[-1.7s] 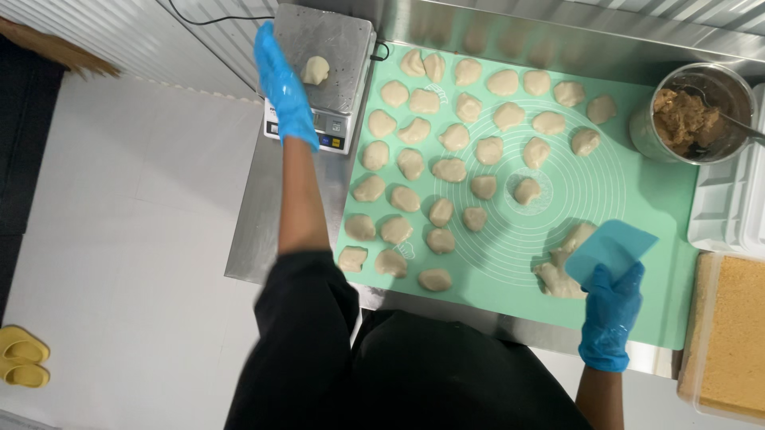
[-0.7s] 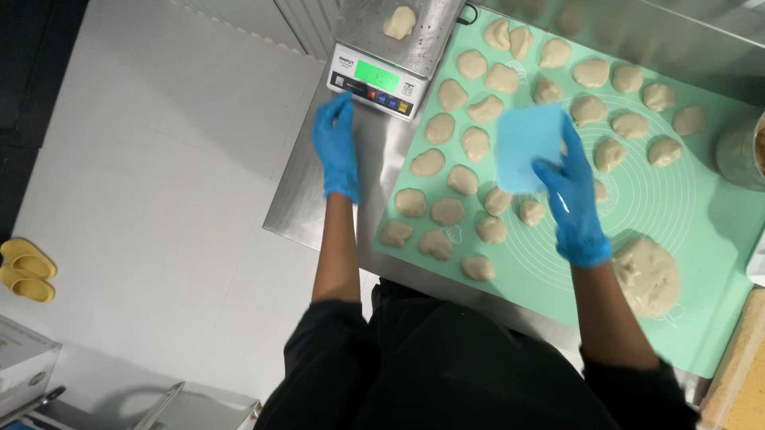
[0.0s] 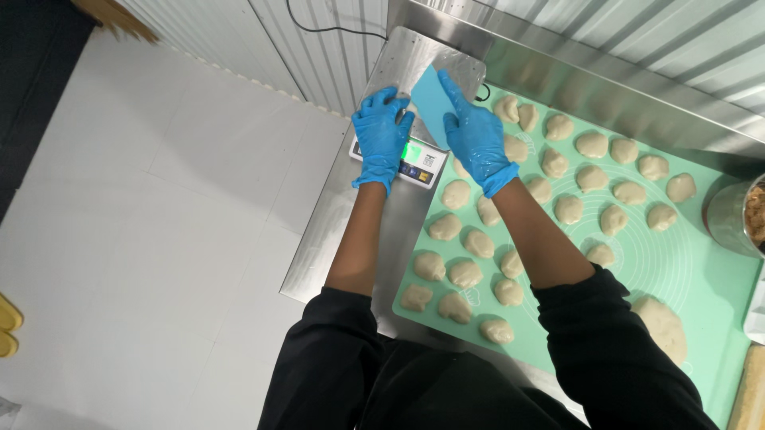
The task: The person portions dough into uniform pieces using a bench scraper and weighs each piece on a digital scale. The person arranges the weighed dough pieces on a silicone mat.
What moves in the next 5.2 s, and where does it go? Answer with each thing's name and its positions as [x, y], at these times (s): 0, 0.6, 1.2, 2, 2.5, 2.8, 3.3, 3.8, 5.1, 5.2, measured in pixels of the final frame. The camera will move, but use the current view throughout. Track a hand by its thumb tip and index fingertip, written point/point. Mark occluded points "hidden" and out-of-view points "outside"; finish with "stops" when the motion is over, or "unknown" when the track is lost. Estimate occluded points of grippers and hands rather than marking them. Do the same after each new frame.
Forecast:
blue plastic bench scraper: [433, 105] [487, 196] [549, 333] [582, 353] [653, 389] [680, 425] [680, 384] [639, 317] [669, 366] [667, 373]
small round dough piece: [430, 103] [430, 103] [430, 103] [430, 103] [417, 77] [618, 240] [666, 260] stops
small lumpy dough piece: hidden hidden hidden hidden hidden hidden hidden hidden [469, 117] [473, 132]
left hand: [411, 116]/[407, 102] [419, 202]/[417, 192] [516, 273]/[522, 267] [581, 298]/[584, 294] [427, 90]/[428, 70] [613, 241]/[615, 235] [636, 326]/[629, 316] [631, 353]/[629, 339] [432, 109]/[442, 78] [455, 122]/[462, 99]
right hand: [450, 118]/[446, 71] [511, 185]/[504, 174] [534, 284]/[535, 276] [584, 303]/[593, 291] [674, 355]/[678, 341] [701, 416]/[681, 403] [689, 395]/[692, 386] [642, 328]/[648, 327] [672, 376]/[673, 373] [669, 380]/[673, 374]

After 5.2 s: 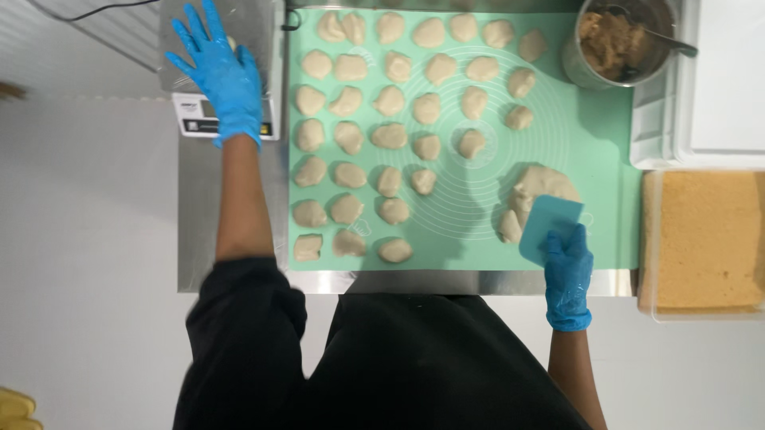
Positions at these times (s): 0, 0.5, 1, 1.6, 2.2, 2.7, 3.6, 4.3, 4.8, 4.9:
blue plastic bench scraper: [549, 228] [512, 230] [516, 230] [530, 222] [536, 223] [583, 243] [544, 234] [524, 212] [518, 210] [516, 209]
left hand: [260, 57]/[251, 29] [497, 245]/[497, 230] [483, 226]/[489, 217] [355, 139]/[358, 126] [252, 70]/[246, 42] [511, 218]/[512, 216] [497, 230]/[494, 226] [324, 102]/[330, 99] [206, 113]/[195, 93] [213, 146]/[205, 136]
right hand: [550, 234]/[555, 228] [527, 239]/[528, 236] [516, 240]/[524, 224] [532, 233]/[555, 211] [543, 234]/[563, 213] [586, 252]/[609, 232] [547, 242]/[567, 215] [525, 220]/[544, 195] [519, 218]/[541, 193] [519, 217]/[539, 191]

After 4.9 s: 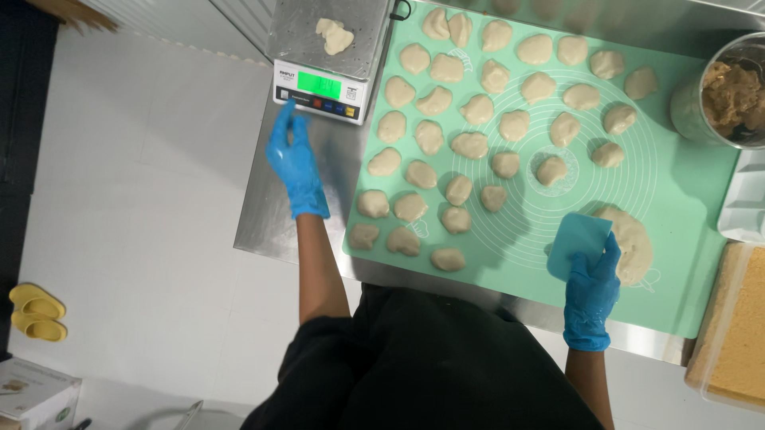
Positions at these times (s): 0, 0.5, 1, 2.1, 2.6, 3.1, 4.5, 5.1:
blue plastic bench scraper: [578, 245] [571, 241] [567, 239] [332, 32] [396, 76] [312, 27] [706, 254] [711, 279]
small lumpy dough piece: [336, 37] [336, 37] [336, 37] [336, 37] [336, 37] [336, 37] [336, 37] [503, 157]
left hand: [297, 116]/[292, 105] [271, 128]/[267, 117] [333, 66]/[334, 23] [301, 54]/[297, 49] [314, 51]/[309, 47] [295, 58]/[291, 56] [379, 64]/[369, 34] [487, 157]/[492, 136]
right hand: [580, 253]/[609, 232] [574, 251]/[600, 227] [566, 250]/[595, 225] [358, 54]/outside [413, 99]/[411, 44] [342, 49]/outside [699, 279]/outside [703, 299]/outside

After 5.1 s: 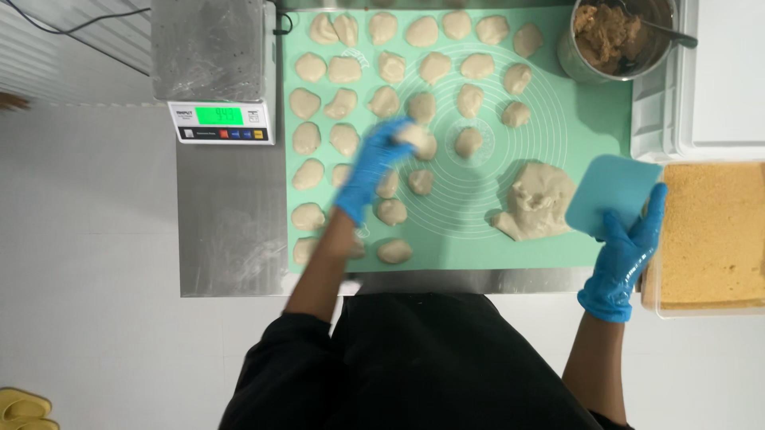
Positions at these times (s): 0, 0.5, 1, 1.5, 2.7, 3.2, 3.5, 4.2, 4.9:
blue plastic bench scraper: [611, 197] [549, 216] [530, 215] [520, 210] [188, 48] [201, 25] [327, 205] [376, 235] [431, 212]
small lumpy dough piece: [411, 136] [467, 179] stops
small pale dough piece: hidden hidden [518, 236] [360, 149] [211, 73] [217, 52] stops
tiny dough scrap: hidden hidden hidden hidden hidden [157, 135] [279, 173] [359, 192] [399, 167]
left hand: [395, 141]/[394, 119] [498, 220]/[503, 203] [508, 244]/[512, 229] [363, 164]/[353, 141] [204, 76]/[190, 64] [166, 138]/[147, 124] [282, 177]/[277, 159] [348, 190]/[356, 181] [204, 52]/[205, 31]
right hand: [610, 217]/[661, 186] [564, 233]/[571, 223] [538, 236]/[542, 229] [514, 235]/[520, 220] [229, 65]/[177, 13] [243, 43]/[231, 26] [299, 168]/[293, 153] [340, 199]/[333, 187] [402, 162]/[395, 161]

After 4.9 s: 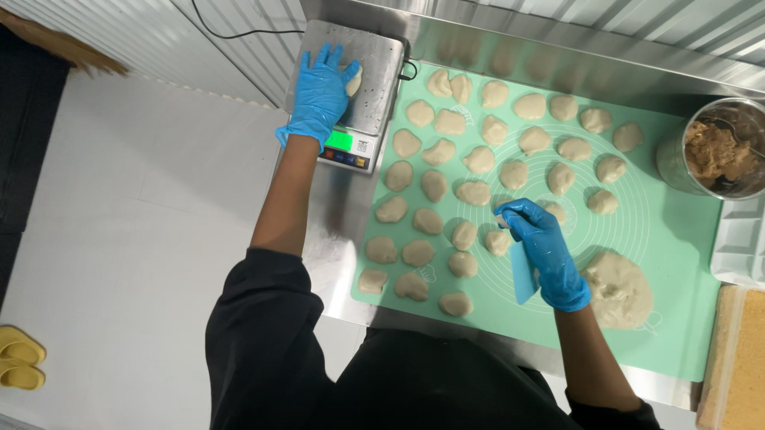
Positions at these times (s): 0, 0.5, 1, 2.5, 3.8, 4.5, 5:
blue plastic bench scraper: [524, 272] [463, 284] [477, 293] [339, 81] [439, 249] [616, 318] [663, 372]
small pale dough piece: [354, 81] [354, 81] [354, 81] [354, 81] [354, 81] [335, 88] [421, 189]
tiny dough scrap: [502, 221] [465, 225] hidden hidden [431, 212] [651, 295] hidden
left hand: [347, 73]/[354, 57] [459, 229]/[467, 215] [455, 236]/[467, 230] [347, 98]/[340, 98] [426, 202]/[438, 213] [358, 99]/[344, 83] [512, 287]/[525, 270]
right hand: [507, 217]/[498, 214] [460, 231]/[459, 217] [463, 244]/[458, 227] [366, 86]/[345, 61] [424, 216]/[430, 211] [643, 286]/[649, 286] [680, 371]/[666, 355]

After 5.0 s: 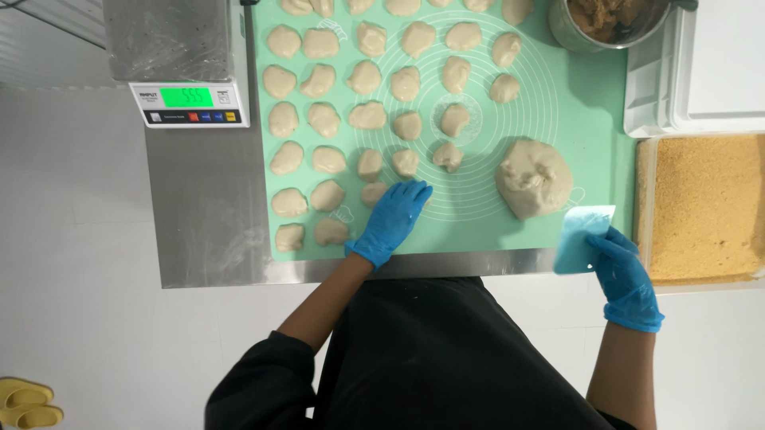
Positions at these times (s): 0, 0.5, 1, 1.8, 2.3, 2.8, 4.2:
blue plastic bench scraper: [582, 239] [551, 183] [523, 163] [527, 188] [530, 196] [570, 205] [500, 201]
small pale dough piece: [307, 133] [422, 204] stops
small oblong dough piece: hidden hidden [520, 209] [494, 205] [158, 18] [168, 28] [168, 28]
left hand: [423, 205]/[430, 184] [520, 191]/[515, 169] [518, 207]/[519, 189] [494, 193]/[499, 196] [174, 28]/outside [460, 171]/[463, 164] [490, 208]/[487, 208]
right hand: [595, 232]/[583, 222] [558, 189]/[564, 181] [528, 171]/[536, 161] [531, 190]/[534, 186] [535, 199]/[536, 193] [576, 207]/[581, 196] [507, 205]/[512, 182]

